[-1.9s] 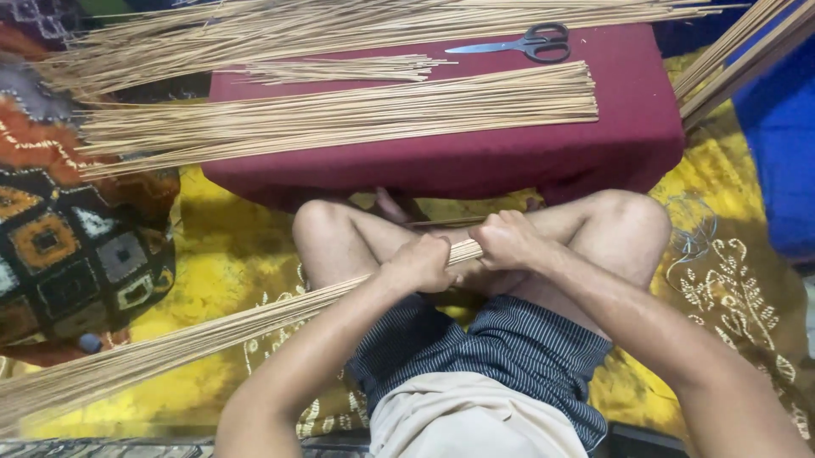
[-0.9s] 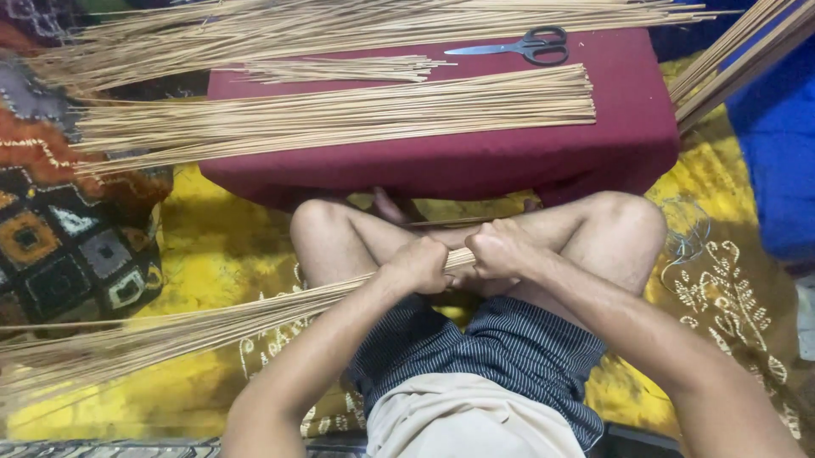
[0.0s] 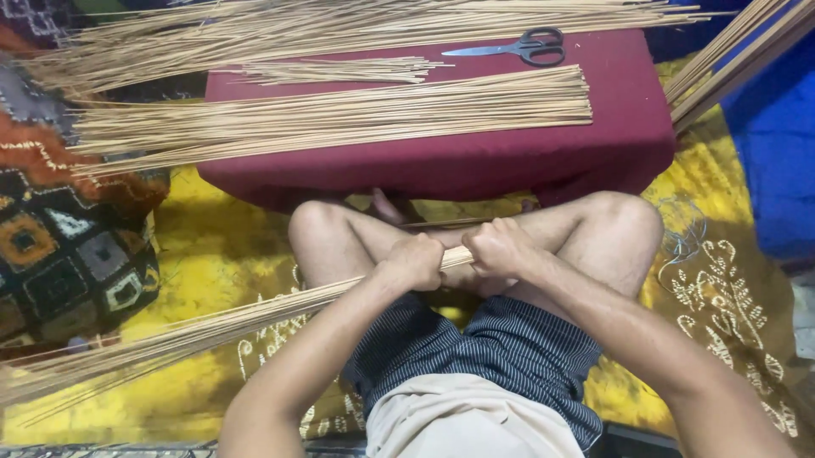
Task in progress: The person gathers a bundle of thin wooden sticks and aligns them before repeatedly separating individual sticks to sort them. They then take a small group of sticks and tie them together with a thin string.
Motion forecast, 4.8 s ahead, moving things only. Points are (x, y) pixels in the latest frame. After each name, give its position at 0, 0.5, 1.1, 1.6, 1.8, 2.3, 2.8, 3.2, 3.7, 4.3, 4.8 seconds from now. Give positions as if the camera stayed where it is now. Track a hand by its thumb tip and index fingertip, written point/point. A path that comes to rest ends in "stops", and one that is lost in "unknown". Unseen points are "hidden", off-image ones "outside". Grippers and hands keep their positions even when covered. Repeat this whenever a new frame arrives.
long bundle of thin wooden sticks: (242, 319) (244, 310) (261, 303) (251, 305) (254, 300) (252, 286) (254, 347) (241, 312) (246, 324) (248, 297) (251, 311)
left hand: (435, 277)/(431, 268) (414, 269)/(409, 262) (426, 273)/(428, 269) (416, 275)/(417, 274) (429, 277)/(431, 274) (433, 266)/(432, 264) (458, 292)/(446, 286) (434, 285)/(432, 278) (451, 280)/(432, 262) (431, 254)/(431, 259) (437, 277)/(428, 279)
right hand: (473, 262)/(483, 254) (559, 156)/(512, 168) (510, 183)/(466, 204) (547, 166)/(495, 186) (500, 191)/(454, 224) (480, 285)/(487, 269) (479, 250)/(480, 244) (477, 280)/(482, 260) (479, 246)/(480, 238) (478, 269)/(482, 258) (476, 243)/(491, 236)

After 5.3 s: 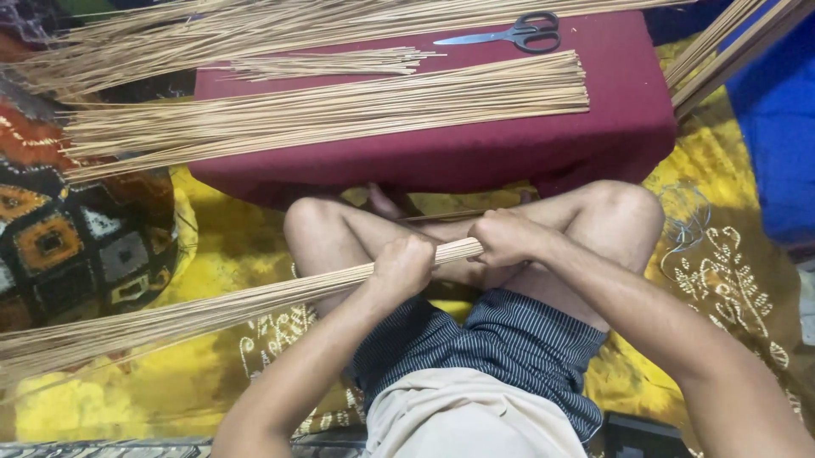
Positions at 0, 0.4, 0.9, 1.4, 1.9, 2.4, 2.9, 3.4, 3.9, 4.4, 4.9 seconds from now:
long bundle of thin wooden sticks: (247, 302) (250, 320) (250, 317) (261, 317) (257, 308) (257, 317) (251, 310) (254, 326) (234, 320) stops
thin brown strips: (441, 215) (441, 215) (441, 215) (441, 215) (441, 215) (441, 215) (441, 215) (441, 215) (441, 215) (464, 198) (454, 174)
left hand: (424, 269)/(419, 262) (449, 276)/(429, 268) (423, 267)/(415, 261) (428, 272)/(425, 271) (423, 271)/(420, 273) (418, 270)/(418, 274) (431, 263)/(428, 258) (439, 271)/(428, 266) (401, 254)/(392, 240) stops
right hand: (479, 262)/(484, 250) (473, 235)/(472, 233) (499, 178)/(479, 179) (516, 158)/(462, 180) (507, 167)/(462, 191) (547, 153)/(489, 169) (470, 272)/(477, 253) (475, 236)/(478, 231) (500, 193)/(496, 185) (502, 208)/(503, 209) (496, 197)/(491, 192)

